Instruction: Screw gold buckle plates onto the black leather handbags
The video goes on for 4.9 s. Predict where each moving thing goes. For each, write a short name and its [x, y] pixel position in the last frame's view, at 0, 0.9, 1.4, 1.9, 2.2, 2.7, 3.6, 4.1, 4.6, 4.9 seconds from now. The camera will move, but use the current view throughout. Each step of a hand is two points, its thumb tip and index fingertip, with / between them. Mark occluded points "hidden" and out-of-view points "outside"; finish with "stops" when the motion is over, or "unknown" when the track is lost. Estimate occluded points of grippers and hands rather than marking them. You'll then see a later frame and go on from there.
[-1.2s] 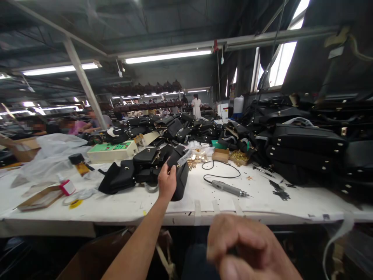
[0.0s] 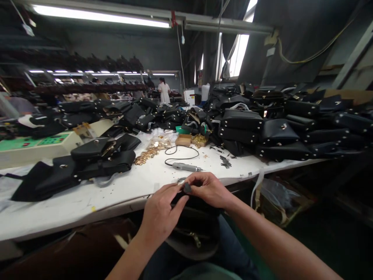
black leather handbag: [194, 226] [178, 218] [174, 206] [180, 197] [180, 193] [175, 194] [179, 211] stops
left hand: [184, 195]/[184, 184] [175, 187]/[172, 197] [172, 184]/[166, 196] [172, 185]/[170, 187] [172, 188]/[170, 188] [173, 191]/[171, 191] [173, 181]/[174, 181] stops
right hand: [185, 191]/[186, 191] [203, 178]/[208, 185] [184, 187]/[184, 195] [175, 170]/[176, 171] [152, 159]/[152, 157] [152, 157]/[151, 157] [177, 174]/[176, 175] [177, 175]/[174, 176] stops

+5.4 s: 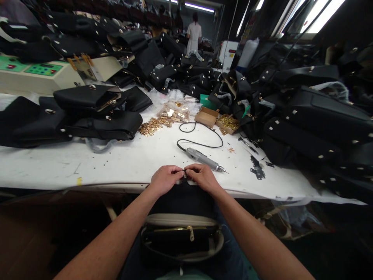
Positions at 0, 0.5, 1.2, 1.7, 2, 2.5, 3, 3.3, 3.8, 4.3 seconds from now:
left hand: [184, 173]/[184, 175] [184, 173]/[184, 175] [185, 174]/[185, 176] [184, 175]/[185, 177] [184, 175]/[185, 177] [184, 172]/[185, 174] [183, 181]/[185, 180] stops

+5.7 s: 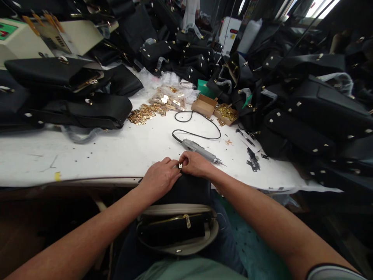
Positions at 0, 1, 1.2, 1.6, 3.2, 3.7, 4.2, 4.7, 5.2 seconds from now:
black leather handbag: [179, 214] [183, 206] [182, 201] [179, 211] hidden [186, 194] [180, 213] stops
gold buckle backing plate: hidden hidden hidden hidden [216, 123] [219, 125] [181, 162] [180, 166] [180, 167]
right hand: [184, 169]/[180, 165] [181, 166]/[178, 162] [181, 164]/[179, 160] [183, 162]/[181, 162] [218, 127]/[218, 125] [219, 124]/[219, 126] [182, 158]/[181, 160] [178, 162]/[178, 164] [179, 162]/[179, 164]

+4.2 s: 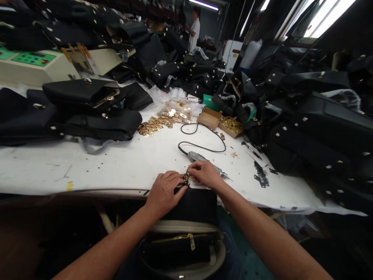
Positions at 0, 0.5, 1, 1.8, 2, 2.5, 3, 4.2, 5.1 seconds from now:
black leather handbag: [185, 232] [185, 232] [185, 231] [185, 226] [186, 221] [198, 206] [199, 204] [191, 216] [185, 233]
gray electric screwdriver: [203, 162] [203, 162] [203, 162] [203, 162] [203, 162] [204, 160] [267, 134] [239, 138] [205, 152]
right hand: [188, 171]/[187, 173] [185, 174]/[185, 177] [185, 175]/[185, 177] [189, 174]/[187, 176] [188, 175]/[185, 176] [204, 165]/[206, 160] [260, 130]/[258, 134] [236, 129]/[233, 134] [197, 147]/[198, 153]

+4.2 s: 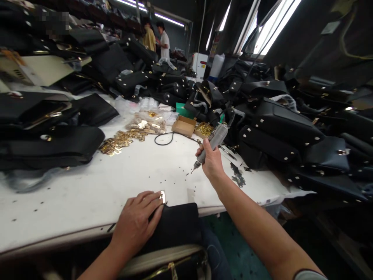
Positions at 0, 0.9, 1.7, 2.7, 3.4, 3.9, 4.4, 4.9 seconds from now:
black leather handbag: [169, 245] [162, 271] [162, 272] [161, 269] [161, 270] [161, 273] [161, 272] [174, 240]
gray electric screwdriver: [211, 145] [178, 166] [177, 166] [178, 161] [166, 166] [163, 166] [167, 160] [233, 144]
right hand: [206, 138]/[205, 143] [167, 163]/[171, 168] [165, 166]/[169, 171] [165, 161]/[168, 164] [147, 171]/[155, 180] [146, 176]/[154, 185] [149, 167]/[155, 176] [226, 137]/[226, 144]

